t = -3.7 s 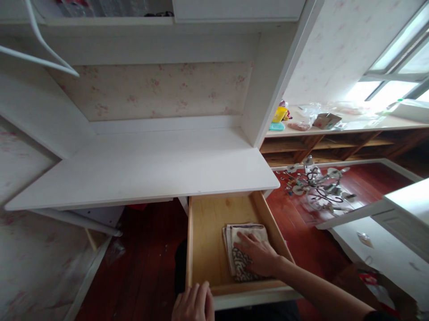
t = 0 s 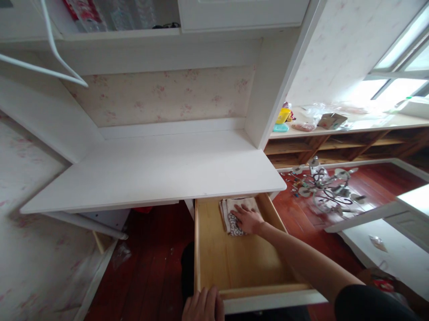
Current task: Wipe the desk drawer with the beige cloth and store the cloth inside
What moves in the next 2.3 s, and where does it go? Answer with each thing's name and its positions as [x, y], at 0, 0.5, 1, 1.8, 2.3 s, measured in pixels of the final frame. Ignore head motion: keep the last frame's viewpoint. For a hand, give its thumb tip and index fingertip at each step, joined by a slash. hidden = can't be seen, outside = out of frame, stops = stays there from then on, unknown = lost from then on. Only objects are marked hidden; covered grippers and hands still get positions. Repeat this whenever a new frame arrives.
beige patterned cloth: [240, 216] [254, 242] [239, 255] [223, 219] [251, 234]
right hand: [239, 223]/[231, 211] [263, 257]/[247, 239] [238, 272]/[227, 250] [226, 226]/[214, 216] [252, 242]/[244, 228]

